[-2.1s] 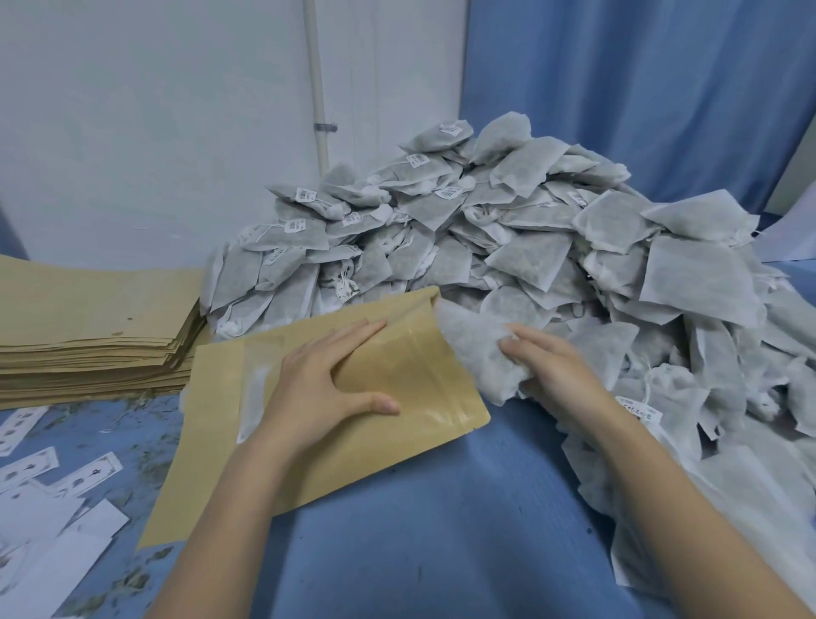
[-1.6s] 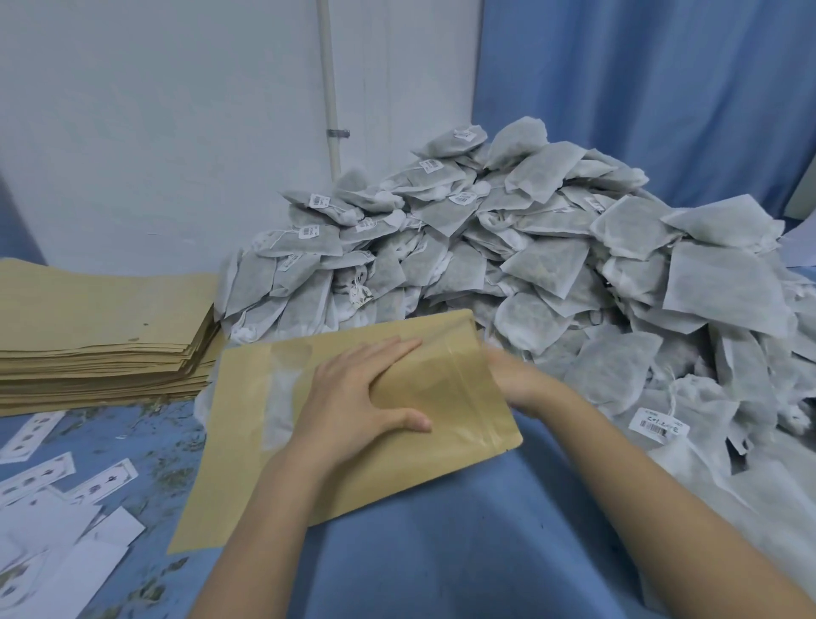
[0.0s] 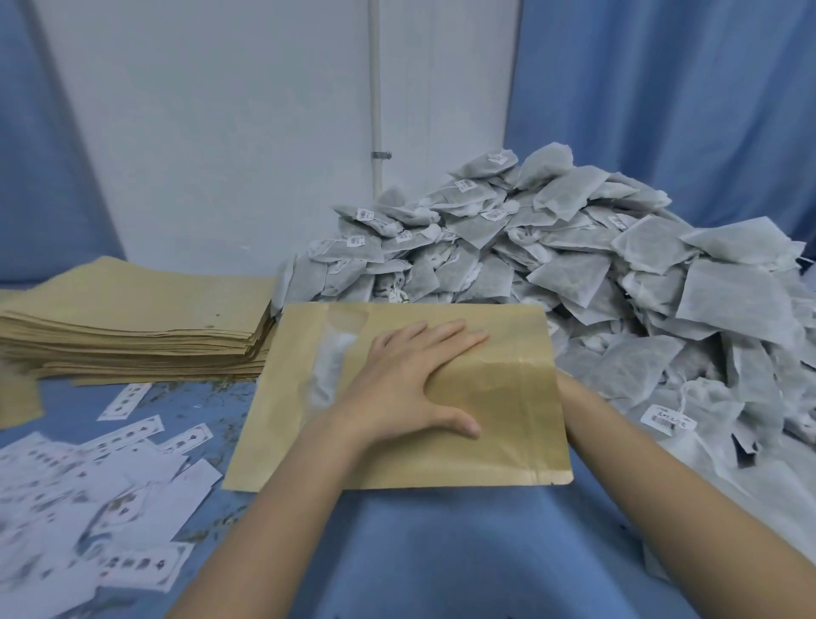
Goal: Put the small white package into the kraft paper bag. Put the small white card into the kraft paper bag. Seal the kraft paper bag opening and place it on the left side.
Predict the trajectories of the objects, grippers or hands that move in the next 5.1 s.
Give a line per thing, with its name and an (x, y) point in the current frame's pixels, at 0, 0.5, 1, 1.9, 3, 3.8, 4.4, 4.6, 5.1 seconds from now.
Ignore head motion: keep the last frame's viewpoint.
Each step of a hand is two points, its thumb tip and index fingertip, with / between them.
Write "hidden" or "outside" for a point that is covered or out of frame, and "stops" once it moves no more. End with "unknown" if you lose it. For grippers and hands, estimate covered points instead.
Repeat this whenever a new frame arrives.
kraft paper bag with window: (402, 398) (15, 453) outside outside outside (174, 377) (265, 377) (257, 379) (259, 364)
left hand: (485, 432)/(490, 325) (178, 445)/(183, 327) (25, 513)/(54, 394) (37, 481)/(65, 379) (65, 321)/(78, 158) (111, 188)/(152, 215) (168, 211)/(184, 218) (172, 204)/(181, 221) (165, 197)/(177, 242)

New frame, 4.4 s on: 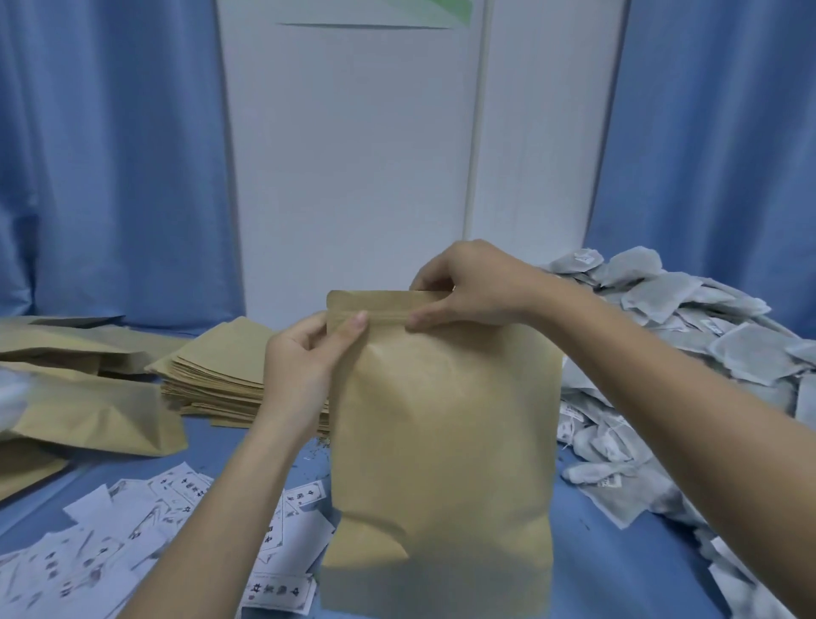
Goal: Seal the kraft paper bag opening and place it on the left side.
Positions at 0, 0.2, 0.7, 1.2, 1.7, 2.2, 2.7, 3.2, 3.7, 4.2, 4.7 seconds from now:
kraft paper bag with window: (442, 453) (442, 454) (446, 439) (432, 433) (423, 433) (421, 436) (425, 443) (422, 427) (357, 367) (91, 316) (91, 316)
kraft paper bag with window: (227, 351) (227, 351) (227, 351) (227, 351) (227, 351) (227, 351) (227, 351) (227, 351) (227, 351) (227, 351) (254, 357)
left hand: (365, 314)/(371, 318) (365, 308)/(370, 320) (362, 303)/(362, 334) (347, 298)/(335, 337) (325, 305)/(329, 329) (329, 306)/(330, 337) (334, 309)/(343, 335) (373, 393)/(364, 382) (215, 358)/(272, 357) (121, 332)/(137, 331) (184, 375)/(194, 384)
right hand: (402, 322)/(409, 314) (391, 314)/(409, 314) (370, 320)/(411, 311) (406, 314)/(432, 299) (450, 313)/(489, 305) (475, 314)/(533, 295) (413, 320)/(442, 299) (501, 319)/(491, 312) (395, 373)/(383, 366) (156, 302)/(159, 320) (248, 396)/(263, 367)

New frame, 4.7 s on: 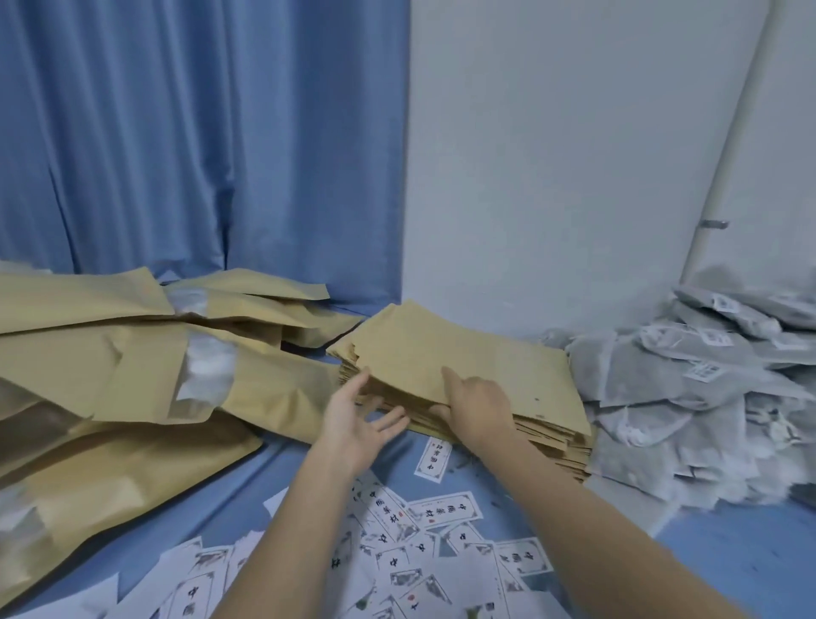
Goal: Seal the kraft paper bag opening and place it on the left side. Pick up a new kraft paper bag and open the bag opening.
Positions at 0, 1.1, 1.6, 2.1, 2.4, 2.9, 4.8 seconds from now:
kraft paper bag with window: (465, 364) (673, 531) (725, 555) (738, 552) (736, 537) (738, 537) outside
left hand: (377, 371)/(379, 379) outside/(670, 479) outside/(715, 461) (786, 504)/(815, 577) (769, 519)/(815, 579) (792, 512)/outside outside
right hand: (433, 400)/(446, 366) (766, 497)/outside (786, 544)/(791, 540) (805, 545)/(784, 543) (796, 560)/(771, 559) outside unknown

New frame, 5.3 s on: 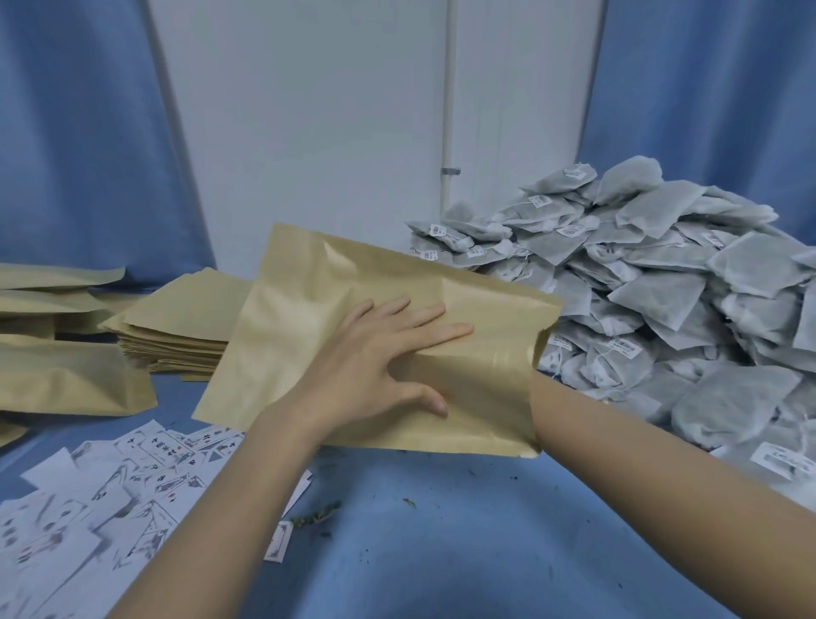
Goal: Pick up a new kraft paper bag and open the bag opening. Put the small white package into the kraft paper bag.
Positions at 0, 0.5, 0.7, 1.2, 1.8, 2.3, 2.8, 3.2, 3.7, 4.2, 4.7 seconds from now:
kraft paper bag with window: (383, 345) (407, 387) (419, 406) (418, 407) (456, 396) (441, 402) (448, 394) (465, 399) (428, 413) (482, 421) (506, 441)
small white sachet: hidden hidden (594, 408) (591, 368) hidden hidden hidden hidden hidden hidden hidden
small white sachet: hidden hidden hidden hidden (627, 358) (608, 362) (585, 344) hidden hidden hidden hidden
small white sachet: (733, 402) (733, 402) (733, 402) (733, 402) (733, 402) (733, 402) (733, 402) (733, 402) (733, 402) (733, 402) (704, 422)
left hand: (457, 410)/(471, 310) (481, 426)/(498, 345) (488, 431)/(494, 348) (487, 421)/(483, 348) (515, 423)/(521, 346) (522, 394)/(502, 334) (532, 395)/(514, 328) (543, 401)/(540, 347) (522, 371)/(521, 352) (568, 378)/(570, 363) (602, 385)/(603, 376)

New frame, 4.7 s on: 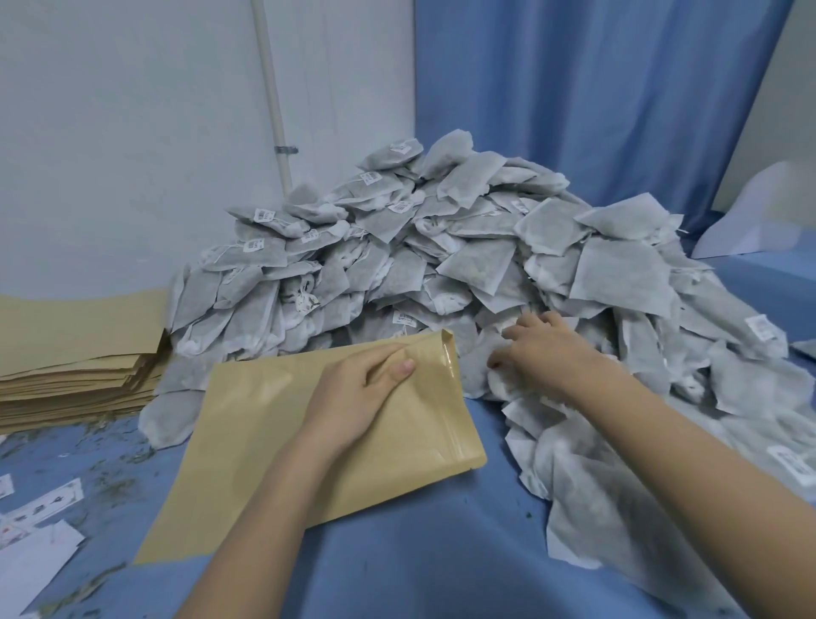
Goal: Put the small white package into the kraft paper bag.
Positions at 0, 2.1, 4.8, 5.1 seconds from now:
kraft paper bag with window: (319, 440) (264, 443) outside outside
left hand: (410, 361)/(415, 351) (367, 362)/(370, 349) outside outside
right hand: (502, 365)/(477, 357) (372, 386)/(352, 374) unknown

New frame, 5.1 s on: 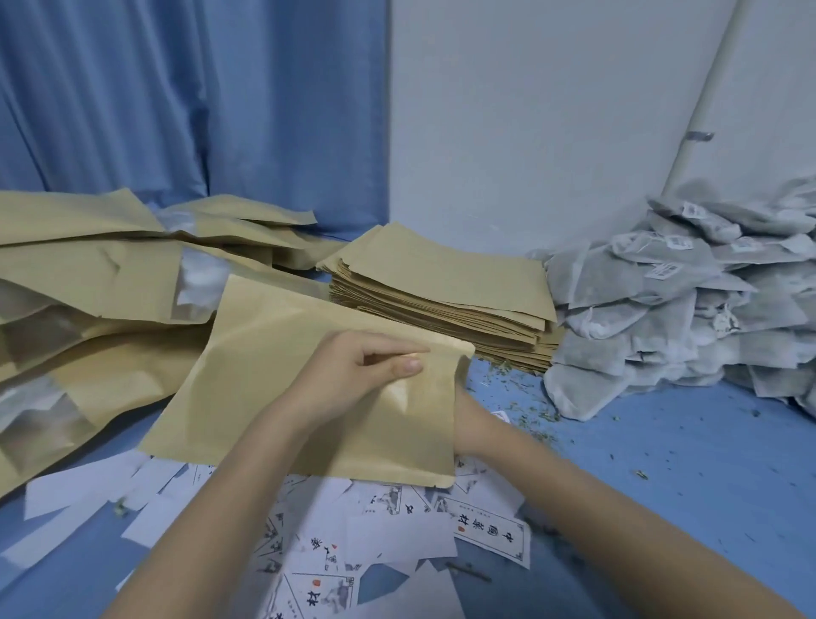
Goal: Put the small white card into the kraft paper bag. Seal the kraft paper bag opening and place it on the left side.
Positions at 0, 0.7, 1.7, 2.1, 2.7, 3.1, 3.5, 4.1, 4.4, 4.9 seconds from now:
kraft paper bag with window: (312, 383) (318, 394) (321, 386) (443, 353) outside outside outside outside outside outside
small white card: hidden (476, 435) (508, 373) hidden hidden hidden hidden hidden hidden hidden
left hand: (421, 366)/(431, 349) (421, 347)/(436, 337) (408, 313)/(416, 303) (471, 239)/(489, 239) outside (745, 95)/(763, 146) (749, 113)/(797, 151) (702, 185)/(724, 209) (780, 186)/(764, 217) (751, 181)/(757, 213)
right hand: (412, 401)/(408, 418) (469, 441)/(470, 407) (545, 368)/(532, 363) (492, 333)/(477, 322) (732, 135)/(689, 155) outside outside outside outside (787, 215)/outside

